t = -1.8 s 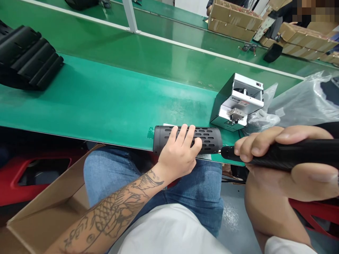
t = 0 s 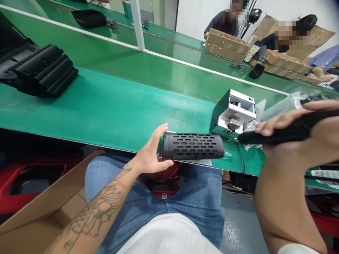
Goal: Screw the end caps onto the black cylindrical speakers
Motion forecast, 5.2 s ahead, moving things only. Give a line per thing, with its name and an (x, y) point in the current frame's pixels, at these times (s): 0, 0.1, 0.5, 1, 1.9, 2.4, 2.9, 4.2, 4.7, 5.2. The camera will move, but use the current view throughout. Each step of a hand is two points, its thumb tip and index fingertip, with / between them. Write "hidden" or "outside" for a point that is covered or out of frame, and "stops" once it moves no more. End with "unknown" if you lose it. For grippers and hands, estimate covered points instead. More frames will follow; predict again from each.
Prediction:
black perforated cylindrical speaker: (193, 146) (192, 146) (189, 146) (190, 147) (192, 141) (191, 140) (192, 148) (181, 148) (184, 148) (195, 152)
black electric screwdriver: (297, 130) (291, 149) (260, 149) (248, 143) (290, 112) (276, 109) hidden (184, 138) (202, 139) (284, 106)
left hand: (171, 160)/(168, 128) (172, 162)/(169, 130) (173, 161)/(170, 132) (174, 161)/(170, 132) (174, 152)/(170, 125) (173, 149)/(169, 124) (174, 160)/(172, 133) (175, 163)/(172, 135) (175, 163)/(170, 136) (188, 204)/(202, 196)
right hand: (322, 122)/(305, 110) outside/(319, 121) (267, 158)/(238, 135) (251, 149)/(230, 137) (309, 105)/(267, 102) (274, 98)/(266, 107) unknown

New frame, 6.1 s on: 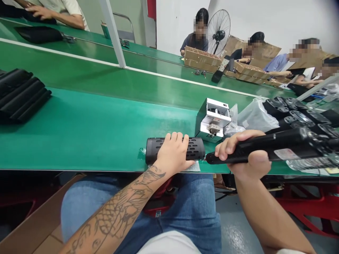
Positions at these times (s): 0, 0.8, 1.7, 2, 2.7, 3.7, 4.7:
black electric screwdriver: (260, 147) (242, 141) (251, 136) (240, 114) (228, 149) (206, 144) hidden
left hand: (193, 162)/(187, 138) (194, 162)/(187, 139) (193, 162)/(187, 137) (196, 162)/(190, 138) (182, 166)/(187, 140) (182, 165)/(186, 142) (170, 171)/(170, 142)
right hand: (261, 155)/(243, 141) (232, 144)/(225, 139) (252, 131)/(237, 126) (236, 106)/(235, 109) (221, 158)/(212, 143) (192, 155)/(191, 147) unknown

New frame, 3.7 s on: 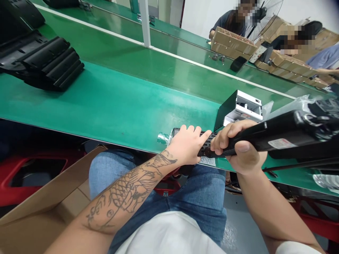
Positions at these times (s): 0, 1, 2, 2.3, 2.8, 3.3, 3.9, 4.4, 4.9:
black perforated cylindrical speaker: (199, 143) (204, 142) (164, 156) (164, 156) (186, 145) (181, 88) (215, 61) (220, 63) (220, 63)
black electric screwdriver: (260, 138) hidden (207, 127) (207, 131) (297, 129) (221, 132) (205, 121) (201, 126) (197, 133)
left hand: (200, 156)/(207, 133) (189, 159)/(194, 131) (184, 157)/(186, 133) (184, 157)/(186, 131) (179, 158)/(184, 129) (162, 112)/(151, 97) (205, 83)/(194, 71) (197, 102)/(197, 96) (188, 123)/(192, 122)

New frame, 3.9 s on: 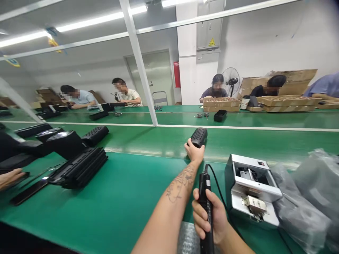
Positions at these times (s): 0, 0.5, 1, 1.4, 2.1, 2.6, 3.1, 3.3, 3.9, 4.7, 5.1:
black perforated cylindrical speaker: (198, 139) (232, 146) stops
black electric screwdriver: (206, 210) (204, 216) (204, 226) (202, 228) (203, 224) stops
left hand: (203, 146)/(190, 139) (198, 170)/(197, 163) (192, 205)/(197, 201) (190, 205)/(194, 202) (189, 203)/(193, 203) (187, 204)/(192, 204) (188, 204)/(192, 205) (188, 204)/(191, 205) (189, 208)/(194, 200) stops
right hand: (205, 189)/(197, 198) (201, 189)/(194, 195) (197, 198)/(193, 209) (194, 199)/(192, 213) (196, 195)/(192, 206) (194, 197)/(192, 210) (194, 197)/(190, 206) (194, 197)/(190, 206) (196, 193)/(191, 200) stops

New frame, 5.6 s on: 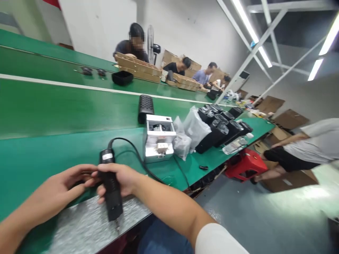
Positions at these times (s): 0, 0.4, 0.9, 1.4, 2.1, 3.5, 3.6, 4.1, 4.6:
right hand: (98, 168)/(94, 176) (100, 171)/(95, 175) (104, 166)/(95, 177) (105, 168)/(97, 178) (104, 170)/(101, 175) stops

